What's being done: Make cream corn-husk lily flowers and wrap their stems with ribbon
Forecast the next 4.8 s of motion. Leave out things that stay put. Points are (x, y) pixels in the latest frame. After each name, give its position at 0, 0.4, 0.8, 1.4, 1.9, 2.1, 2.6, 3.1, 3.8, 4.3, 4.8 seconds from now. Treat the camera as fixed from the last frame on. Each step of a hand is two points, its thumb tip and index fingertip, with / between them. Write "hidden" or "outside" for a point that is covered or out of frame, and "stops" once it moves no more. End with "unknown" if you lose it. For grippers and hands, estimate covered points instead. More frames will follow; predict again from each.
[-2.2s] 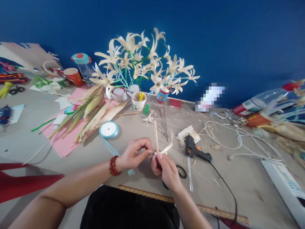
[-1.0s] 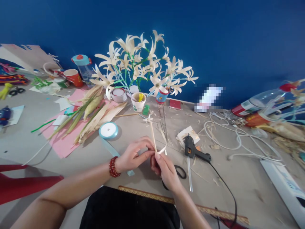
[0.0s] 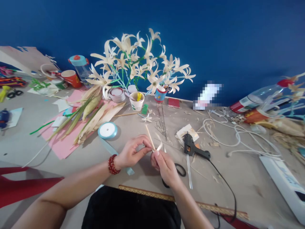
thin wooden stick: (154, 150) (157, 151) (164, 152) (158, 150) (162, 155) (163, 151) (156, 151) (160, 153) (155, 155) (161, 155) (155, 155)
cream corn-husk strip: (160, 147) (156, 152) (159, 151) (161, 150) (158, 156) (158, 153) (161, 151) (157, 154) (156, 152) (156, 154) (159, 149)
left hand: (151, 149)/(150, 151) (151, 147)/(149, 149) (150, 146)/(148, 148) (150, 147)/(147, 149) (152, 150)/(151, 152) (151, 148)/(148, 151) (150, 149)/(149, 150) (151, 150)/(150, 152) (151, 155)/(150, 155) (149, 149)/(149, 150) (153, 155)/(151, 156)
right hand: (156, 150)/(156, 165) (159, 151)/(160, 167) (165, 151)/(168, 170) (158, 150)/(158, 165) (163, 155)/(168, 173) (165, 152)/(163, 169) (157, 150)/(157, 166) (162, 152)/(164, 169) (156, 153)/(156, 169) (162, 153)/(164, 170) (157, 153)/(157, 168)

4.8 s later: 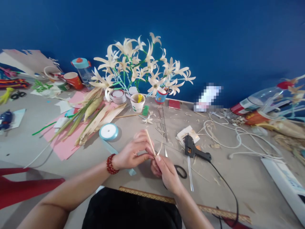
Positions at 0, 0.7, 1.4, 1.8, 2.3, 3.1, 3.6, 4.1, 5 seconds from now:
thin wooden stick: (156, 156) (189, 141) (173, 143) stops
cream corn-husk strip: (160, 151) (154, 135) (144, 141) (151, 146) (143, 140) (140, 136) stops
black-handled scissors: (174, 170) (174, 170) (174, 170) (174, 170) (168, 168) (173, 170) (157, 166) (153, 164) (154, 161)
left hand: (154, 156)/(152, 157) (145, 141)/(144, 141) (143, 140)/(141, 140) (149, 151)/(148, 150) (145, 142)/(143, 143) (141, 137)/(141, 138) (138, 135)/(139, 137) (141, 138)/(141, 141) (142, 138)/(143, 141)
right hand: (157, 154)/(158, 170) (185, 142)/(179, 141) (149, 154)/(149, 156) (150, 154)/(145, 162) (168, 174)/(173, 171) (179, 179)/(181, 181) (156, 177)/(154, 173) (151, 171)/(151, 170) (150, 166)/(155, 171)

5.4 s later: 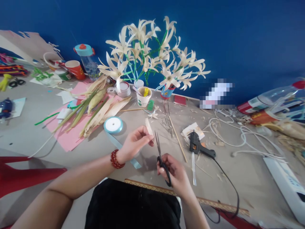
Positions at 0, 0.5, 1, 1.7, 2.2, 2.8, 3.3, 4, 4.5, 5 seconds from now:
cream corn-husk strip: (150, 130) (149, 131) (151, 131) (153, 131) (153, 132) (154, 132) (156, 133) (156, 136) (156, 147) (160, 152)
black-handled scissors: (161, 161) (161, 162) (161, 162) (161, 161) (161, 161) (161, 161) (162, 161) (165, 161) (172, 156) (173, 144)
left hand: (153, 136)/(148, 138) (155, 137)/(150, 139) (155, 136)/(150, 139) (152, 135)/(151, 139) (156, 140)/(152, 145) (155, 140)/(151, 145) (156, 143)/(151, 149) (156, 144)/(151, 148) (159, 148)/(154, 149) (160, 154)/(157, 153)
right hand: (157, 167)/(161, 166) (154, 169)/(162, 169) (156, 167)/(162, 170) (156, 166)/(163, 170) (156, 165)/(162, 171) (156, 165)/(164, 171) (158, 168)/(165, 171) (162, 166)/(171, 171) (165, 160)/(170, 161) (161, 152)/(168, 147)

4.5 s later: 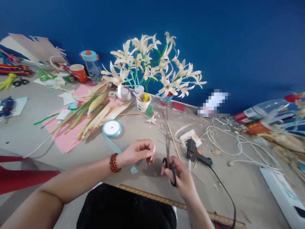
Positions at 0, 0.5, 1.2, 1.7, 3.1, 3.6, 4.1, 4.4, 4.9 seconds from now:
cream corn-husk strip: (153, 153) (156, 158) (154, 149) (151, 145) (152, 146) (152, 147) (153, 150) (152, 150) (153, 152)
black-handled scissors: (168, 162) (169, 150) (171, 152) (159, 166) (161, 168) (162, 169) stops
left hand: (156, 153)/(150, 155) (156, 160)/(154, 159) (156, 148)/(152, 152) (153, 145)/(150, 150) (155, 149)/(148, 150) (155, 149)/(149, 151) (155, 151)/(149, 152) (155, 151)/(149, 152) (156, 154)/(149, 155)
right hand: (162, 166)/(166, 167) (158, 158)/(165, 153) (159, 158)/(162, 156) (158, 173)/(156, 172) (156, 176)/(165, 178) (157, 177)/(168, 179) (158, 176)/(170, 178) (158, 178)/(170, 179) (160, 175)/(171, 179)

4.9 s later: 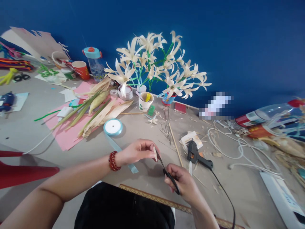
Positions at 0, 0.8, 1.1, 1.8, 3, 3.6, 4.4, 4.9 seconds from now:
cream corn-husk strip: (155, 153) (156, 153) (153, 147) (151, 142) (154, 146) (157, 142) (157, 146) (157, 143)
black-handled scissors: (165, 171) (168, 164) (165, 158) (161, 166) stops
left hand: (158, 155)/(151, 156) (158, 154)/(153, 156) (154, 147)/(151, 150) (155, 144)/(151, 149) (152, 146)/(151, 149) (150, 140)/(153, 141) (156, 148)/(158, 150) (150, 140)/(153, 143)
right hand: (161, 177)/(172, 180) (162, 167)/(167, 170) (166, 164)/(168, 159) (163, 155)/(158, 148) (157, 147)/(157, 151) (163, 147)/(162, 150) (160, 148)/(160, 152) (164, 148)/(163, 152)

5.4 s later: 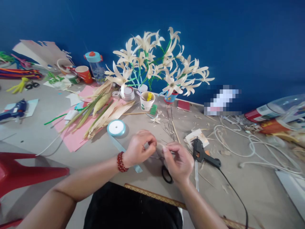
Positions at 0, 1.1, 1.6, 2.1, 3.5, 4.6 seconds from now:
right hand: (167, 148)/(167, 152) (164, 148)/(164, 151) (163, 147)/(163, 146) (169, 145)/(167, 147) (168, 145)/(166, 144) (170, 144)/(168, 144)

